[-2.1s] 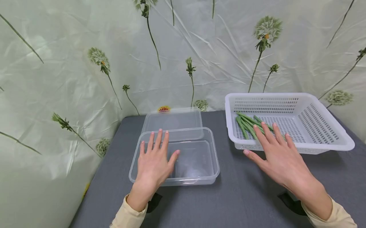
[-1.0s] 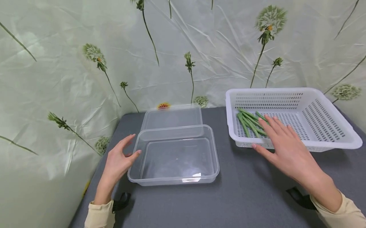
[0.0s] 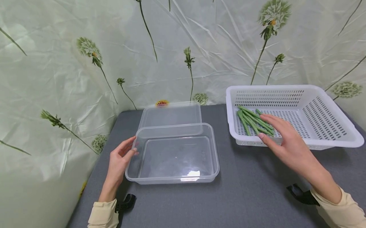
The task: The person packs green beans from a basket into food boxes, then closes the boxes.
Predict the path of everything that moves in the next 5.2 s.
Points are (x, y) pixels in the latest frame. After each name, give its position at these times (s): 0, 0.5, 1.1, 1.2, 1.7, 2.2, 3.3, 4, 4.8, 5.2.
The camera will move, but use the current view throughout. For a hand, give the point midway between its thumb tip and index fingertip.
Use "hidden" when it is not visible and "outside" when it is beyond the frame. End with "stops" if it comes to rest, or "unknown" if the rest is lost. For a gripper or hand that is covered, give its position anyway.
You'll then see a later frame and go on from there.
green bean: hidden (274, 123) (274, 123) (274, 123) (274, 123) (274, 123) (273, 122) (274, 118) (258, 107) (241, 113)
right hand: (260, 127) (265, 123) (269, 113) (270, 112) (266, 103) (265, 106) (267, 118) (265, 112) (254, 102) (236, 106)

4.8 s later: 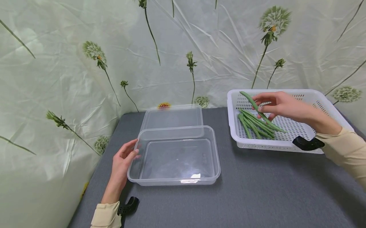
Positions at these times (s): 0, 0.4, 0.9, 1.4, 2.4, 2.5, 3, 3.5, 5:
green bean: (259, 110) (242, 116) (216, 126) (197, 144) (193, 161) stops
right hand: (254, 105) (237, 109) (212, 118) (190, 138) (191, 147) (193, 146) (213, 136) (239, 119) (253, 112)

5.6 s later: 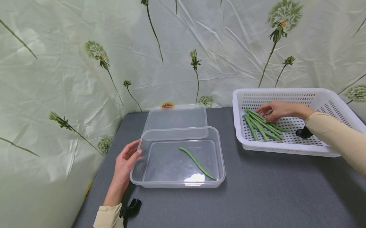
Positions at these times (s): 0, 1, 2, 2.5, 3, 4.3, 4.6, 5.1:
green bean: (267, 121) (275, 111) (271, 113) (254, 115) (236, 120) (192, 160) (190, 165) (190, 165)
right hand: (259, 117) (268, 107) (266, 102) (252, 105) (234, 113) (185, 151) (186, 150) (203, 144)

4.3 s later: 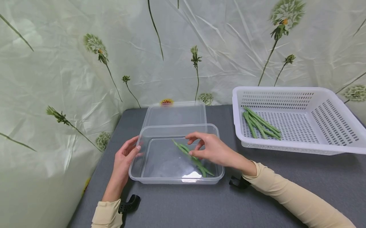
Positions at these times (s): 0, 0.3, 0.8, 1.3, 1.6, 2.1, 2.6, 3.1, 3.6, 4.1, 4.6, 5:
green bean: (264, 122) (264, 122) (264, 122) (264, 122) (264, 122) (264, 122) (264, 122) (263, 121) (262, 120) (265, 109) (269, 112) (270, 114)
right hand: (185, 148) (186, 147) (203, 141) (232, 128) (244, 119) (253, 109) (255, 113) (254, 118) (253, 112) (258, 100) (264, 100) (263, 101)

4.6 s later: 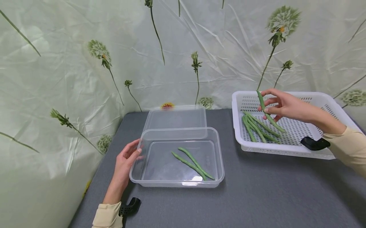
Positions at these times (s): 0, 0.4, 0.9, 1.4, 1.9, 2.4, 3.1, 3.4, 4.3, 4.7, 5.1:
green bean: (267, 115) (268, 117) (254, 119) (231, 124) (206, 142) (194, 157) (182, 175) stops
right hand: (262, 103) (262, 105) (250, 109) (229, 115) (201, 133) (184, 150) (184, 152) (189, 149) (240, 127) (257, 109) (256, 106)

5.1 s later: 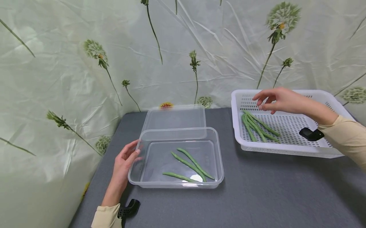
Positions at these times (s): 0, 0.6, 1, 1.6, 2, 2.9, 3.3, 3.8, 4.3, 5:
green bean: (263, 124) (263, 124) (263, 124) (263, 122) (268, 117) (266, 112) (264, 112) (247, 117) (227, 125) (199, 143)
right hand: (256, 105) (255, 113) (254, 119) (255, 118) (260, 112) (261, 107) (259, 105) (245, 112) (225, 120) (196, 137)

